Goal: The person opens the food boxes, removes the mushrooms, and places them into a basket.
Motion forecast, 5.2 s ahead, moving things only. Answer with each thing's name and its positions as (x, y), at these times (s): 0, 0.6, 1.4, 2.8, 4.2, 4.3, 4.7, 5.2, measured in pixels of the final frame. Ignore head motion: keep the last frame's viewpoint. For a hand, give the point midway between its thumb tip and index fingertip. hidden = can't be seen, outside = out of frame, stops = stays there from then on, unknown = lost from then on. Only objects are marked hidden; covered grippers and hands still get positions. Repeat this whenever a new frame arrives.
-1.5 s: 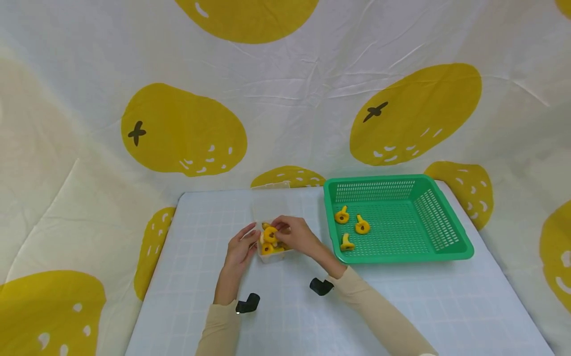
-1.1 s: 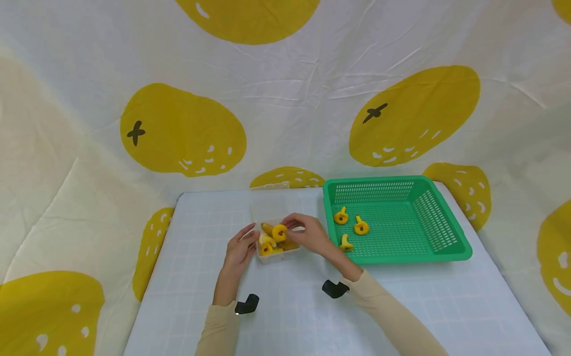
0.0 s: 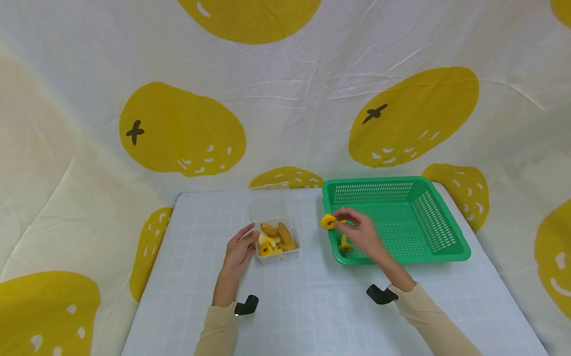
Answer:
small yellow mushroom: (328, 222) (353, 229) (359, 241) (361, 250) stops
right hand: (333, 221) (357, 229) (361, 240) (333, 222) (274, 235) (272, 239) stops

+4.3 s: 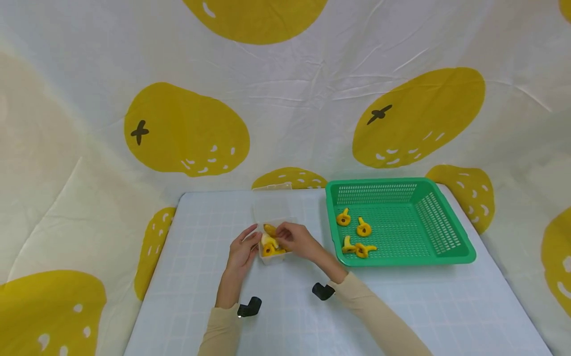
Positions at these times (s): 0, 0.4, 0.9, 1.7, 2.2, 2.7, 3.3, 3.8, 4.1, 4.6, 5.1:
small pale yellow mushroom: (268, 240) (268, 240) (269, 238) (284, 231) (308, 219) (336, 214) (367, 217) (376, 222) (376, 226) (378, 231) (383, 233)
right hand: (275, 239) (270, 243) (271, 242) (287, 235) (313, 225) (340, 220) (371, 223) (381, 228) (381, 233) (380, 238) (357, 230)

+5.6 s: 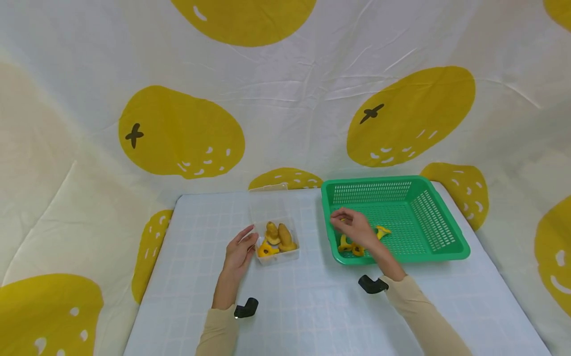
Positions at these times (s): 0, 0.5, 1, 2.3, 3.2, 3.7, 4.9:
small yellow mushroom: (265, 250) (265, 250) (265, 250) (267, 248) (298, 227) (316, 219) (366, 229)
right hand: (332, 221) (306, 219) (281, 230) (267, 246) (301, 227) (320, 218) (370, 228)

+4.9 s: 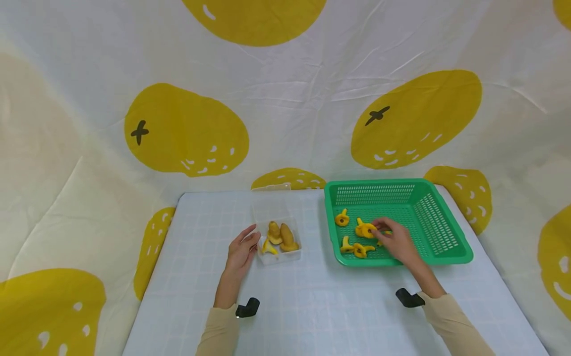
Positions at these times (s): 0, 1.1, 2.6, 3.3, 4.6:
large tan mushroom: (274, 232) (274, 232) (274, 232) (275, 234) (299, 209)
right hand: (373, 230) (359, 228) (285, 219) (268, 229) (306, 199)

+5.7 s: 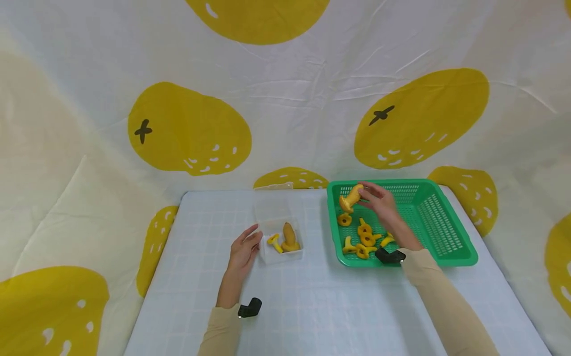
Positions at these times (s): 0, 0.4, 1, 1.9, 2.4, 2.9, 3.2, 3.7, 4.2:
large tan mushroom: (351, 198) (358, 203) (359, 210) stops
right hand: (361, 187) (367, 192) (369, 200) (363, 200) (350, 197) (329, 202) (313, 209) (290, 218) (274, 233)

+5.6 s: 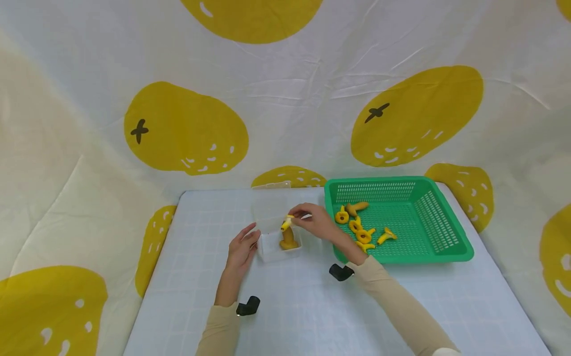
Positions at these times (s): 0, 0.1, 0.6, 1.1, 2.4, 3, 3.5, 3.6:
small pale yellow mushroom: (287, 222) (292, 220) (322, 207) (350, 206) (366, 214) stops
right hand: (289, 219) (294, 216) (326, 205) (355, 201) (364, 205) (342, 200) (316, 206) (311, 207)

